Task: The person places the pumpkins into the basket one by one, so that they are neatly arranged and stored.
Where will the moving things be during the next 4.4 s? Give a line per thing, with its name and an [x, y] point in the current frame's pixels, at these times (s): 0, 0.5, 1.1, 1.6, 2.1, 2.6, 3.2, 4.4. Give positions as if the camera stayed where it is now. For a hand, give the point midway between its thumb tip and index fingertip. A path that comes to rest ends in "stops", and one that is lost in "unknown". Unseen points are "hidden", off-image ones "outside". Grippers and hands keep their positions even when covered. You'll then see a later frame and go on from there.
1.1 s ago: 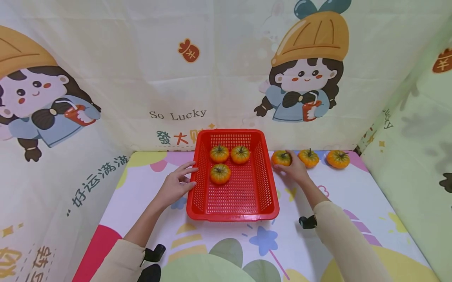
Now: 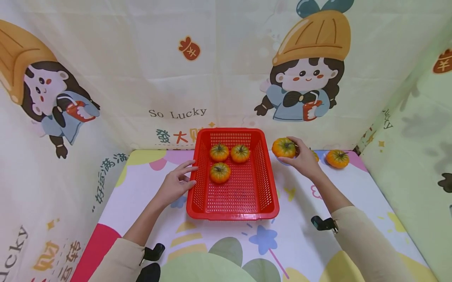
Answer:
small orange pumpkin: [284, 149] [268, 149] [248, 157] [243, 161] [240, 166] [240, 171] stops
right hand: [284, 147] [268, 148] [248, 158] [241, 162] [240, 166] [238, 172] stops

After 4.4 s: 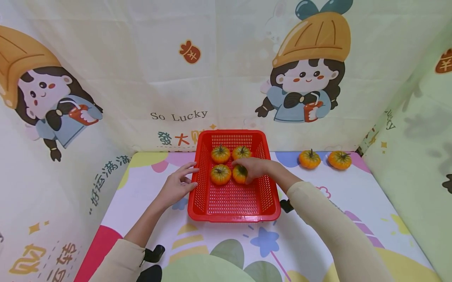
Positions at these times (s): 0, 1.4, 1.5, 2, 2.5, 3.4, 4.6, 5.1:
small orange pumpkin: [309, 160] [309, 160] [309, 160] [309, 160] [309, 160] [309, 160] [302, 156] [287, 155]
right hand: [238, 176] [263, 160] [269, 158] [304, 149] [315, 151] [311, 157] [302, 154] [287, 154]

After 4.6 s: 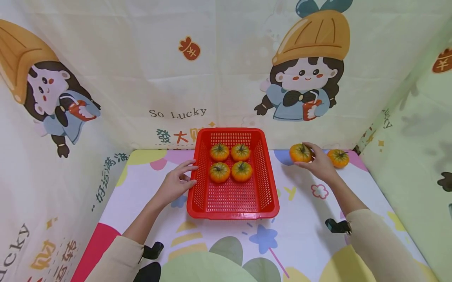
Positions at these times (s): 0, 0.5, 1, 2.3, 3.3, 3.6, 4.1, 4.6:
small orange pumpkin: [301, 154] [286, 152] [266, 159] [227, 188] [218, 199] stops
right hand: [301, 152] [286, 153] [266, 161] [224, 191] [215, 203] stops

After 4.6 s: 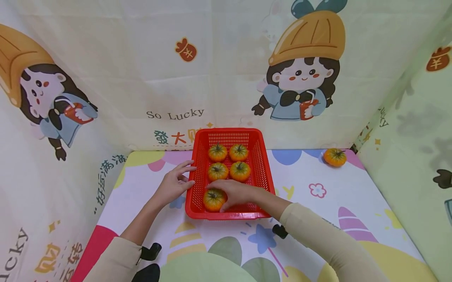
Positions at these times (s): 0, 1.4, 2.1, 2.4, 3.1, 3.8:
right hand: [212, 202] [272, 167] [324, 149] [340, 149] [347, 153] [338, 155]

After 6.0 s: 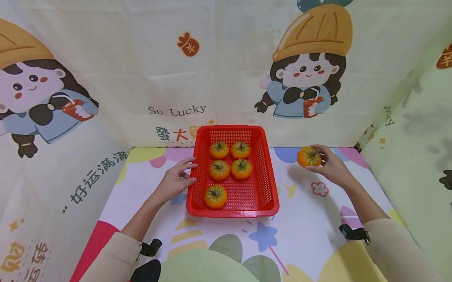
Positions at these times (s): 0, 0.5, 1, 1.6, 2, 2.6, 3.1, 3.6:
small orange pumpkin: [309, 157] [293, 159] [277, 163] [255, 173] [245, 183] [242, 195] stops
right hand: [310, 157] [294, 159] [278, 164] [254, 176] [243, 185] [240, 200] stops

